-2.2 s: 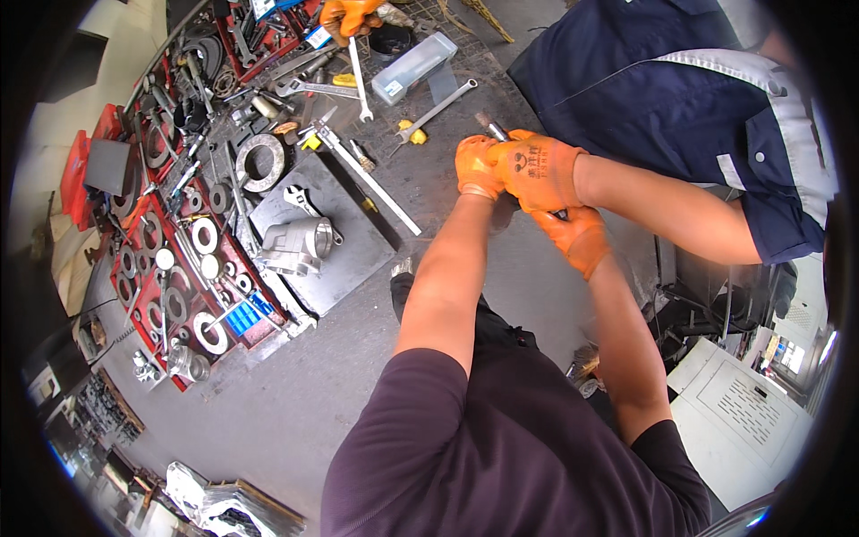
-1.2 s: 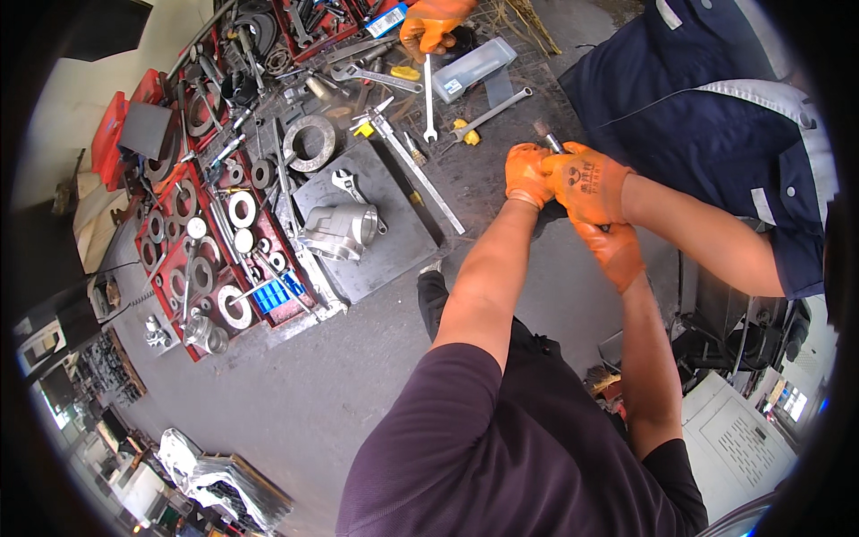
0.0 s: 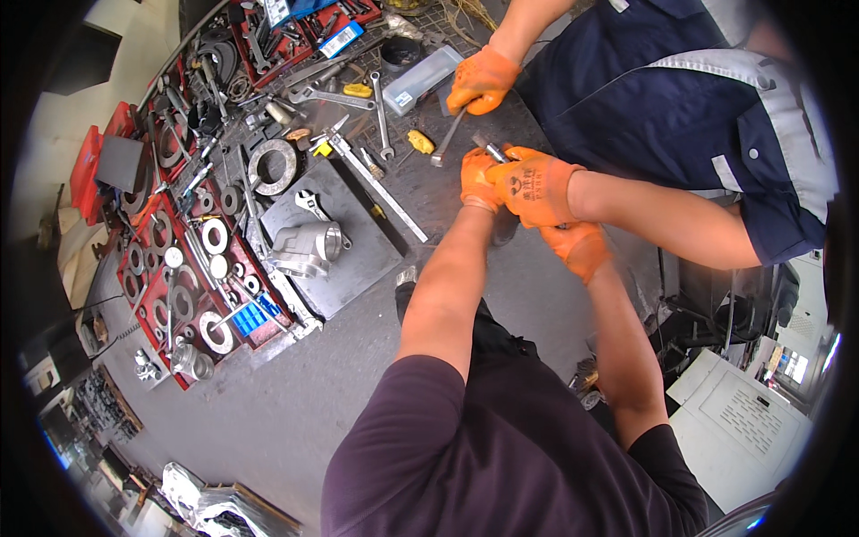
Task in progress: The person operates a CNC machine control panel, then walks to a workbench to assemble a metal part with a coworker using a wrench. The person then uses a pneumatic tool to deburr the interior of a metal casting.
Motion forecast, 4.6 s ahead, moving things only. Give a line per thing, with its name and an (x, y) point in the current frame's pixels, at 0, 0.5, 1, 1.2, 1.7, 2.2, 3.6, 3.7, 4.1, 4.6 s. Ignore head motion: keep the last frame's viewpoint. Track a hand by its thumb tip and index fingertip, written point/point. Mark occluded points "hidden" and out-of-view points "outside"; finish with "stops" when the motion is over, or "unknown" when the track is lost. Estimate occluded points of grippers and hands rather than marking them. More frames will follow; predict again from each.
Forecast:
pneumatic die grinder: (497, 153) (497, 155) (488, 159) (485, 155) (489, 154) (488, 151) (510, 164) (521, 161) (548, 154) (557, 156)
left hand: (515, 165)/(510, 157) (505, 156)/(508, 155) (501, 153)/(504, 150) (502, 157)/(503, 154) (501, 155)/(502, 155) (495, 158)/(497, 159) (489, 152)/(494, 156) (504, 150)/(503, 151) (501, 161)/(505, 153) (506, 170)/(503, 165)
right hand: (539, 221)/(540, 203) (536, 222)/(543, 200) (533, 220)/(537, 199) (531, 220)/(535, 199) (530, 225)/(534, 207) (530, 228)/(533, 211) (569, 229)/(564, 197) (576, 224)/(575, 191) (586, 219)/(592, 182) (583, 236)/(592, 194)

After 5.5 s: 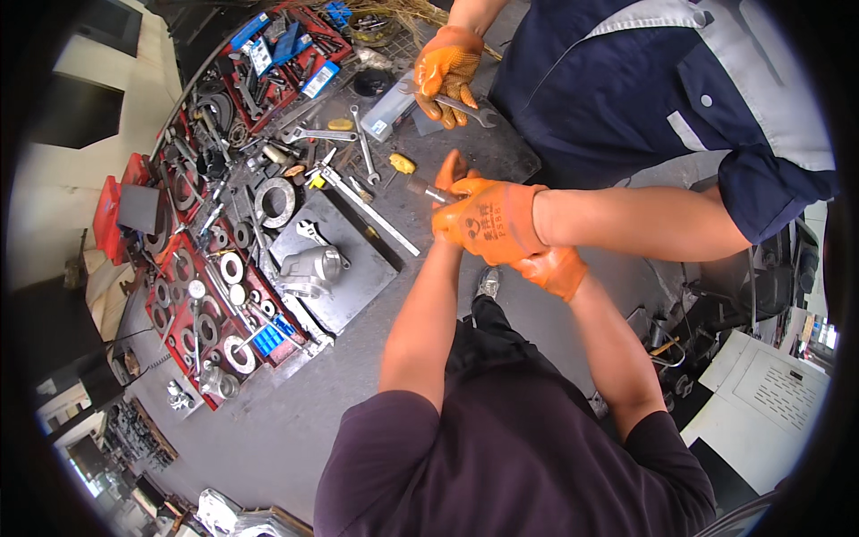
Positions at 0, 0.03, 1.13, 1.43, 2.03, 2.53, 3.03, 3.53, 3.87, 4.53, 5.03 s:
pneumatic die grinder: (440, 196) (440, 193) (515, 219) (521, 222) (515, 227) (507, 226) (414, 175) (431, 174) stops
left hand: (484, 169)/(471, 150) (483, 177)/(470, 158) (468, 181)/(462, 161) (469, 169)/(462, 150) (461, 163)/(455, 146) (464, 164)/(461, 147) (462, 175)/(458, 158) (461, 163)/(458, 148) stops
right hand: (509, 257)/(508, 224) (507, 254)/(506, 225) (491, 224)/(489, 199) (497, 224)/(498, 203) (496, 226)/(497, 213) (490, 226)/(490, 206) (480, 247)/(479, 233) (492, 245)/(490, 230) (488, 241)/(486, 227) (489, 244)/(487, 232) (488, 244)/(487, 235)

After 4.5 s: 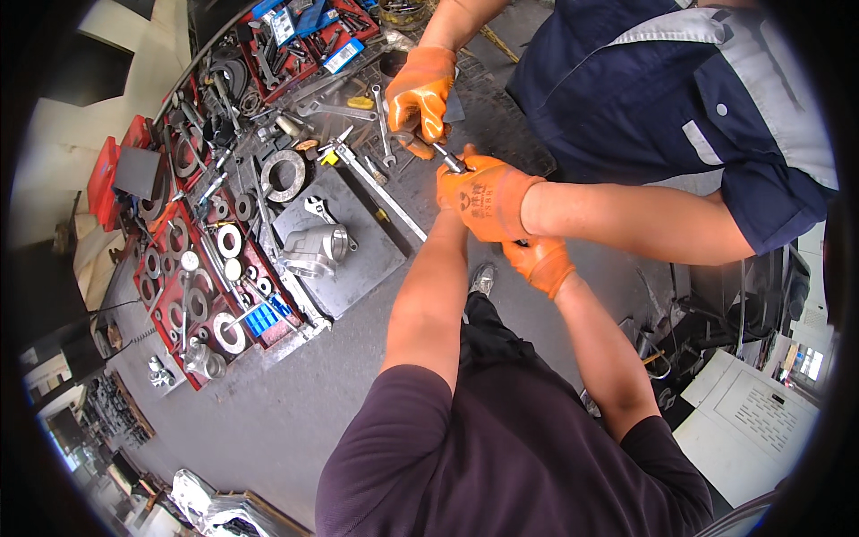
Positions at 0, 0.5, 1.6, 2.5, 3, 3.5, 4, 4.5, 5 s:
pneumatic die grinder: (454, 162) (452, 162) (439, 161) (477, 133) (491, 167) (478, 178) (492, 184) (502, 192) (505, 192)
left hand: (473, 158)/(471, 144) (473, 157)/(472, 145) (473, 160)/(474, 150) (476, 151)/(477, 145) (479, 165)/(479, 170) (484, 178)/(479, 175) (483, 179)/(475, 180) (481, 177)/(477, 178) (482, 178)/(481, 172)
right hand: (503, 237)/(501, 225) (502, 236)/(500, 228) (500, 234)/(498, 225) (505, 218)/(505, 199) (531, 246)/(526, 222) (517, 257)/(515, 230) (537, 241)/(538, 214) stops

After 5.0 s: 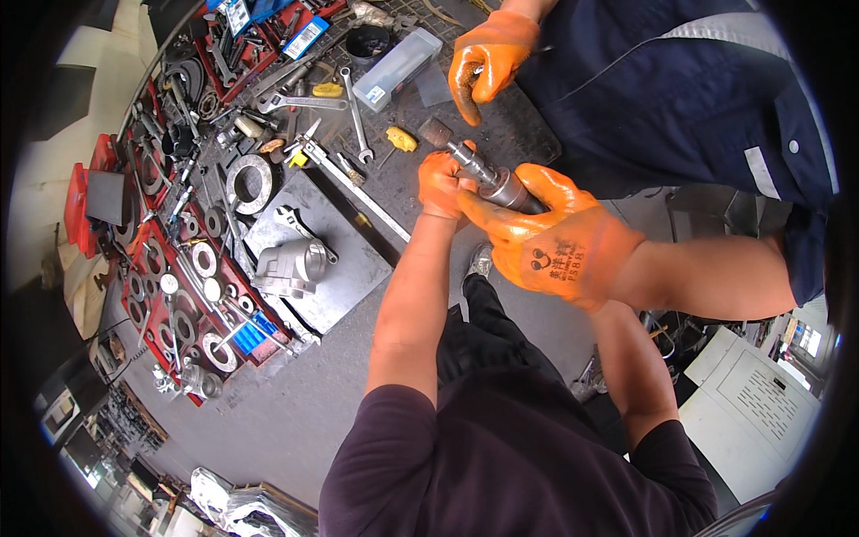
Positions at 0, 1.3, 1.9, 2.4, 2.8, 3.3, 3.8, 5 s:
pneumatic die grinder: (502, 187) (502, 176) (500, 162) (476, 138) (454, 144) (534, 227) (537, 235) (484, 125)
left hand: (474, 168)/(473, 160) (474, 160)/(467, 173) (473, 168)/(475, 163) (479, 161)/(475, 158) (465, 157)/(462, 155) (467, 150)/(463, 139) (468, 155)/(464, 142) (441, 158)/(433, 168)
right hand: (539, 244)/(543, 211) (534, 237)/(541, 202) (547, 237)/(555, 199) (529, 230)/(535, 193) (510, 230)/(516, 197) (507, 225)/(510, 199) (515, 229)/(513, 206) (532, 237)/(534, 219)

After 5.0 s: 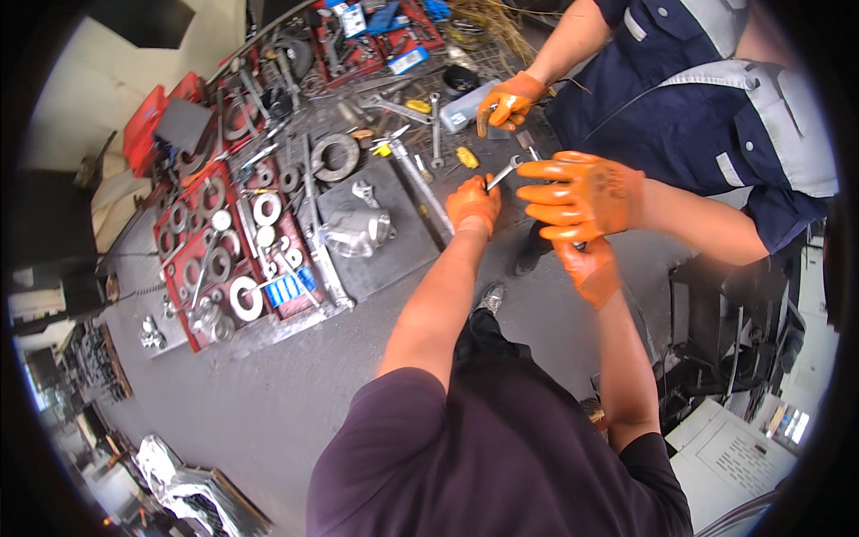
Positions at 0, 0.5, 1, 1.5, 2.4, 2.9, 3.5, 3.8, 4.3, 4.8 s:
pneumatic die grinder: (536, 154) (516, 254) (450, 248) (400, 279) (402, 255) (404, 249) (497, 310) (531, 358) (561, 386) (541, 391)
silver combination wrench: (501, 176) (458, 191) stops
silver metal casting: (357, 231) (357, 231) (356, 226) (335, 238) (366, 228) (361, 225) (355, 232) (360, 239) (365, 253) (361, 278)
left hand: (493, 181)/(484, 189) (381, 254)/(366, 236) (339, 233)/(328, 217) (343, 248)/(339, 226) (379, 249)/(376, 225) (364, 244)/(368, 224) (334, 248)/(333, 235) (348, 242)/(337, 237) (351, 280)/(363, 262) (348, 303)/(354, 273)
right hand: (557, 238)/(559, 229) (516, 282)/(522, 275) (462, 271)/(473, 250) (437, 312)/(451, 289) (446, 303)/(444, 266) (430, 287)/(443, 264) (520, 341)/(501, 333) (553, 387)/(517, 376) (575, 415)/(543, 399) (548, 427)/(556, 408)

